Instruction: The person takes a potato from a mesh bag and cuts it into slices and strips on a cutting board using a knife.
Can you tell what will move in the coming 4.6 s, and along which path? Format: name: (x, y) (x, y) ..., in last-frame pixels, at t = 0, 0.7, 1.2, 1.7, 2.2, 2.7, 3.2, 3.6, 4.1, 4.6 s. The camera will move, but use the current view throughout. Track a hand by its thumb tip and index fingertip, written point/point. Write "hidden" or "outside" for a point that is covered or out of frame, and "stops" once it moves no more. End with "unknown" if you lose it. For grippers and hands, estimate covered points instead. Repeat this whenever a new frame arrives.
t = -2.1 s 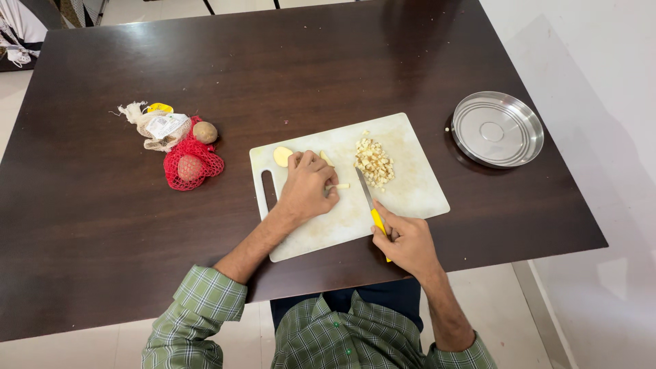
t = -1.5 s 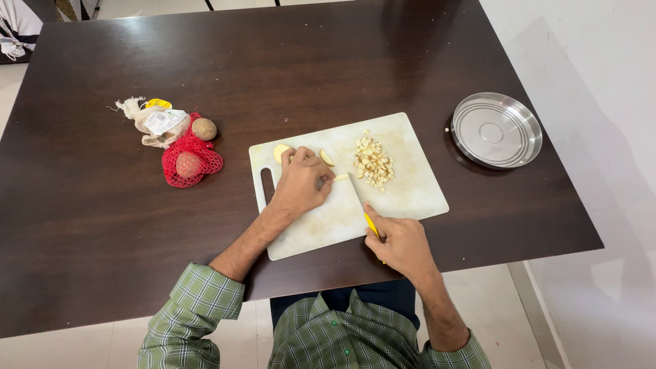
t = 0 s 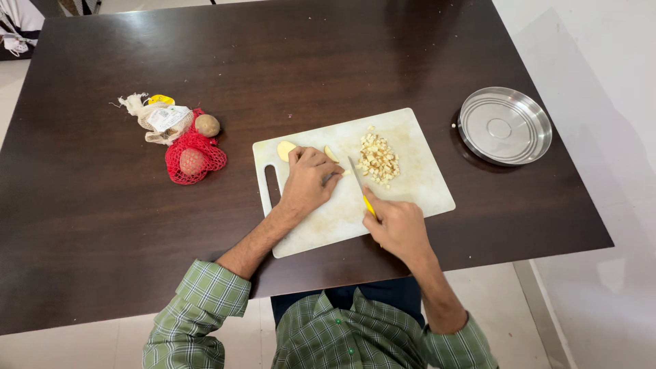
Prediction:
yellow-handled knife: (365, 197) (361, 209) (359, 207) (364, 213) (365, 214) (363, 213) (377, 194) (360, 201) (362, 216) (357, 207)
curved potato strip with skin: (331, 154) (331, 154) (331, 154) (331, 154) (332, 155) (332, 156) (330, 161) (334, 171) stops
left hand: (338, 177)/(339, 172) (336, 178)/(342, 161) (336, 177)/(343, 154) (334, 170)/(338, 145) (347, 182)/(350, 160) (327, 163)/(335, 146) (323, 165)/(330, 156) (330, 178)/(335, 172) (330, 175)/(333, 170) (329, 175)/(335, 152)
right hand: (367, 213)/(363, 186) (363, 227)/(361, 200) (361, 225)/(357, 199) (366, 230)/(363, 202) (366, 232)/(364, 204) (368, 231)/(362, 205) (377, 213)/(380, 186) (361, 217)/(359, 193) (366, 232)/(361, 208) (360, 224)/(355, 197)

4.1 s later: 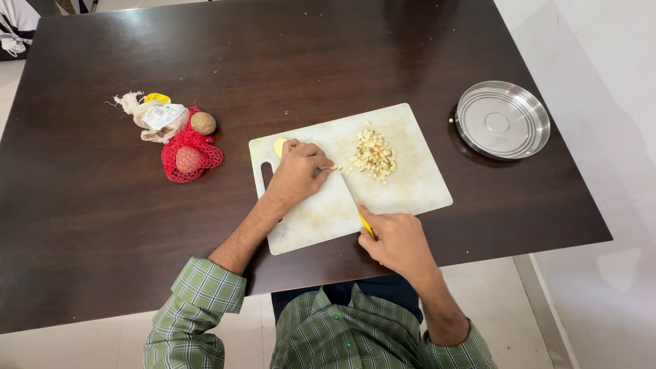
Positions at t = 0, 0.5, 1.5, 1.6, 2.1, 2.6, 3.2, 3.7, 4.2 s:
yellow-handled knife: (360, 213) (355, 205) (349, 199) (352, 206) (348, 203) (344, 202) (345, 199) (353, 212) (341, 198)
left hand: (328, 172)/(331, 168) (327, 172)/(333, 149) (324, 171)/(333, 147) (323, 172)/(332, 146) (325, 171)/(330, 144) (317, 169)/(329, 145) (320, 167)/(328, 141) stops
right hand: (364, 230)/(359, 206) (358, 221)/(353, 195) (350, 212)/(345, 188) (356, 222)/(349, 196) (351, 216)/(345, 190) (348, 215)/(342, 190) (348, 216)/(345, 190) (355, 230)/(353, 203) (342, 214)/(341, 188)

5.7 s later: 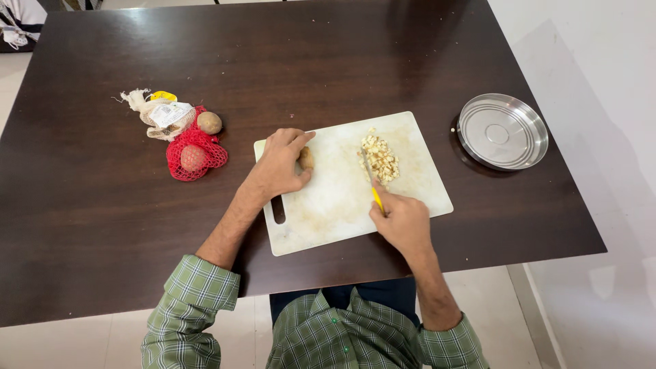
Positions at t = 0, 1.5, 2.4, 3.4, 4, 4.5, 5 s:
yellow-handled knife: (374, 191) (379, 189) (411, 175) (428, 181) (365, 196) (354, 194) (366, 232)
left hand: (307, 170)/(312, 135) (321, 173)/(334, 168) (342, 183)/(339, 171) (375, 188)/(386, 144) (340, 185)/(338, 172) stops
right hand: (375, 204)/(374, 180) (378, 205)/(383, 180) (414, 182)/(411, 172) (446, 196)/(420, 180) (363, 208)/(363, 182) (356, 206)/(351, 181) (368, 248)/(364, 220)

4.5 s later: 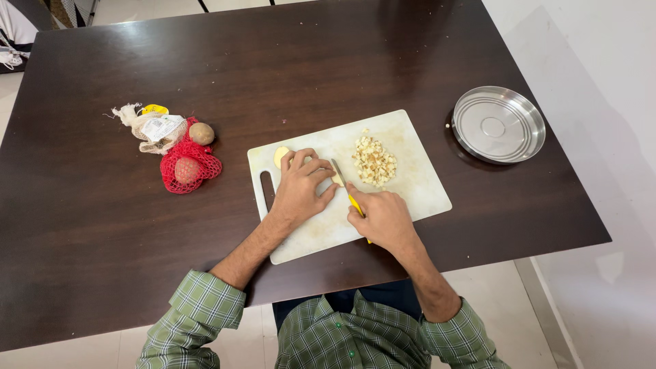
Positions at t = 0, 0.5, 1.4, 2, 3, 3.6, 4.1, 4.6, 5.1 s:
yellow-handled knife: (350, 197) (364, 234) (345, 197) (382, 205) (380, 202) (379, 203) (372, 205) (364, 208) (363, 199)
left hand: (335, 187)/(332, 176) (333, 185)/(330, 175) (329, 185)/(328, 175) (336, 186)/(338, 157) (330, 186)/(343, 169) (327, 191)/(332, 184) (333, 183)/(335, 177) stops
right hand: (352, 209)/(346, 184) (366, 250)/(361, 222) (345, 207)/(340, 182) (381, 221)/(384, 191) (380, 217)/(383, 189) (378, 218)/(382, 189) (373, 219)/(371, 194) (366, 218)/(360, 194) (364, 210)/(360, 185)

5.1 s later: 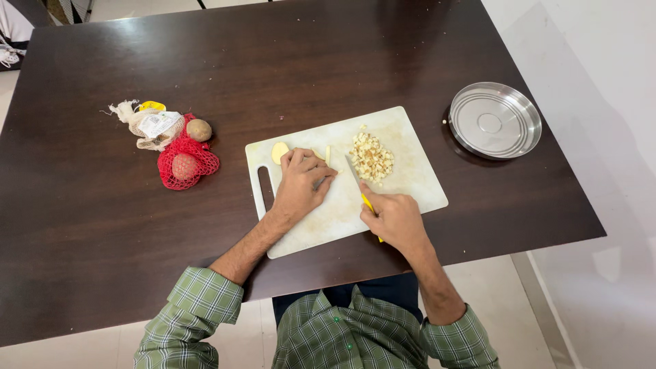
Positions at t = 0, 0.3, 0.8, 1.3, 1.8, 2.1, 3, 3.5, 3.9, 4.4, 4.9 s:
yellow-handled knife: (363, 196) (359, 201) (362, 196) (357, 202) (358, 216) (359, 204) (382, 187) (374, 194) (371, 199) (361, 196) (359, 196)
pale potato strip: (328, 155) (328, 155) (328, 155) (328, 155) (328, 155) (328, 155) (335, 167) (336, 169) stops
left hand: (331, 181)/(333, 175) (329, 182)/(332, 174) (330, 177)/(330, 158) (332, 174)/(327, 156) (331, 171)/(326, 152) (323, 174)/(330, 146) (323, 170)/(332, 149) (326, 178)/(330, 155) stops
right hand: (363, 207)/(359, 182) (360, 211)/(355, 187) (360, 207)/(358, 181) (358, 216)/(354, 190) (360, 229)/(352, 204) (359, 216)/(354, 190) (381, 202)/(387, 175) (374, 209)/(376, 182) (372, 213)/(370, 189) (363, 207)/(357, 185) (363, 209)/(357, 186)

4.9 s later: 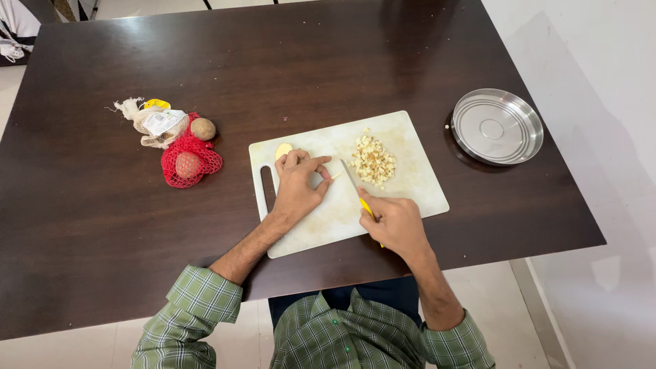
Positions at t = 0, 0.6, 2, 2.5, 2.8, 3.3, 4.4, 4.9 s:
yellow-handled knife: (361, 199) (358, 205) (354, 228) (372, 198) (395, 198) (370, 202) (368, 203) (360, 205)
thin potato strip with skin: hidden hidden (319, 160) (314, 160) (313, 161) (334, 176) (340, 178) (335, 171)
left hand: (329, 183)/(330, 161) (330, 182)/(328, 156) (327, 177)/(323, 152) (310, 170)/(309, 143) (308, 168)/(310, 158) (329, 184)/(325, 174) (334, 187)/(332, 183) (329, 177)/(331, 174)
right hand: (364, 212)/(359, 189) (359, 216)/(354, 193) (358, 241)/(351, 215) (377, 210)/(376, 190) (399, 210)/(400, 189) (372, 218)/(373, 195) (369, 219)/(371, 194) (363, 217)/(357, 195)

